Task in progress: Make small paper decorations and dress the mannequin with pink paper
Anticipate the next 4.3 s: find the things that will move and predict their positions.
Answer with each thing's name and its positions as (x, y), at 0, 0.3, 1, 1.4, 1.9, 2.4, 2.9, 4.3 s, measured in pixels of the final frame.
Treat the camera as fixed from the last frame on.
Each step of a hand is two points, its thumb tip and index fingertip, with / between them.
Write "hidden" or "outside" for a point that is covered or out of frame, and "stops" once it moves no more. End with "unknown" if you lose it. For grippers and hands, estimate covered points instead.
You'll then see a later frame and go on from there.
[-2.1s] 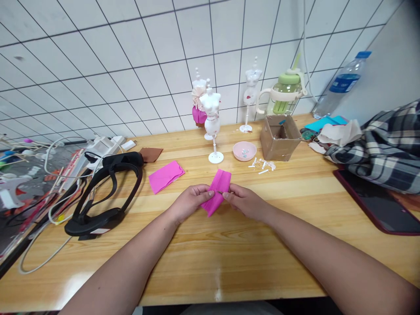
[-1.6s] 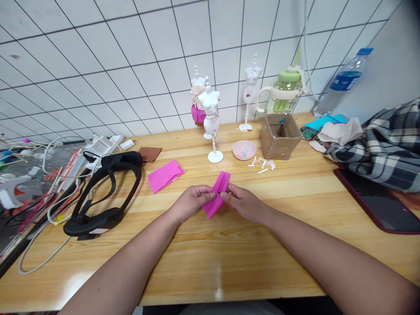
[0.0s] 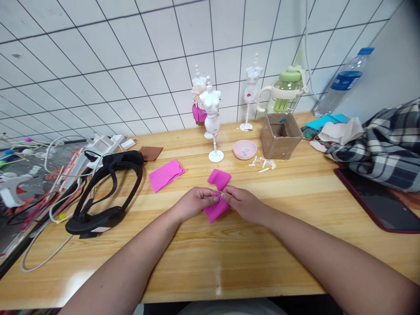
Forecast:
pink paper strip: (219, 179) (220, 183) (223, 192) (235, 194) (232, 191) (226, 191) (225, 192) (230, 186)
black thread snips: hidden (237, 185) (236, 184) (249, 185) (261, 177) (267, 171) stops
small folded pink paper piece: (216, 210) (211, 199) (188, 174) stops
left hand: (221, 200)/(222, 205) (217, 192)/(215, 190) (221, 200)/(211, 169) (211, 190)/(215, 187) (215, 201)/(221, 198) (212, 196)/(216, 197) (213, 197)/(217, 198) (223, 216)/(222, 200)
right hand: (222, 194)/(225, 202) (228, 189)/(228, 181) (227, 188)/(227, 195) (247, 191)/(243, 192) (261, 181)/(258, 178) (235, 204)/(233, 194) (238, 197)/(234, 194) (232, 199)/(233, 195)

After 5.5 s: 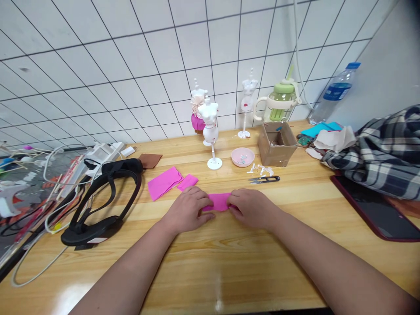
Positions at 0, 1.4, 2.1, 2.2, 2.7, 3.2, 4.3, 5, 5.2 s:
pink paper strip: (219, 202) (222, 200) (220, 200) (220, 200) (221, 198) (224, 199) (223, 194) stops
left hand: (213, 213)/(213, 208) (214, 209)/(219, 194) (213, 205)/(209, 200) (212, 203)/(209, 202) (229, 223)/(231, 204) (239, 239)/(228, 204) (227, 224)/(226, 200) (230, 224)/(228, 200) (231, 224)/(229, 200)
right hand: (232, 207)/(233, 209) (231, 204)/(235, 205) (232, 203)/(236, 205) (232, 203)/(236, 205) (231, 202)/(235, 204) (232, 205)/(237, 204) (250, 200)/(248, 199) (247, 197)/(253, 201) (244, 197)/(252, 202)

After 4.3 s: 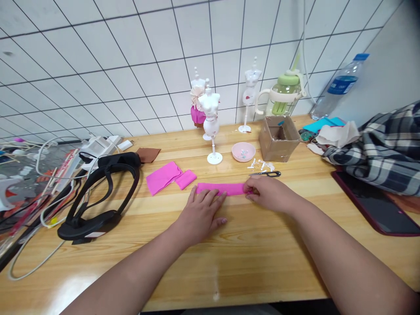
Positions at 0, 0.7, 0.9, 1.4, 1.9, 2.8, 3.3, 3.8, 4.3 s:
left hand: (226, 219)/(226, 195) (229, 219)/(228, 195) (231, 219)/(229, 195) (231, 217)/(228, 193) (231, 216)/(223, 189) (208, 194)/(196, 172) (219, 196)/(222, 184) (221, 202)/(223, 195) (223, 203)/(225, 202)
right hand: (250, 195)/(247, 194) (247, 192)/(253, 196) (244, 192)/(252, 197) (239, 197)/(231, 183) (242, 195)/(240, 179) (234, 200)/(231, 182) (238, 195)/(234, 188) (238, 195)/(233, 197) (238, 197)/(238, 201)

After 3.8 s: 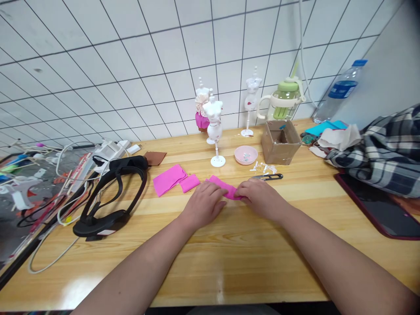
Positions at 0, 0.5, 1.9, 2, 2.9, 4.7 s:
pink paper strip: (226, 188) (230, 195) (232, 194) (231, 193) (224, 187) (228, 187)
black thread snips: (268, 177) (268, 177) (265, 177) (263, 180) (235, 184) (234, 178)
left hand: (224, 203)/(226, 196) (226, 204)/(228, 203) (231, 218)/(233, 201) (231, 218)/(232, 199) (229, 212)/(229, 192) (183, 178)/(184, 176)
right hand: (241, 196)/(236, 198) (240, 198)/(241, 202) (270, 181)/(268, 179) (267, 183)/(266, 182) (238, 191)/(239, 191) (240, 184)/(237, 182)

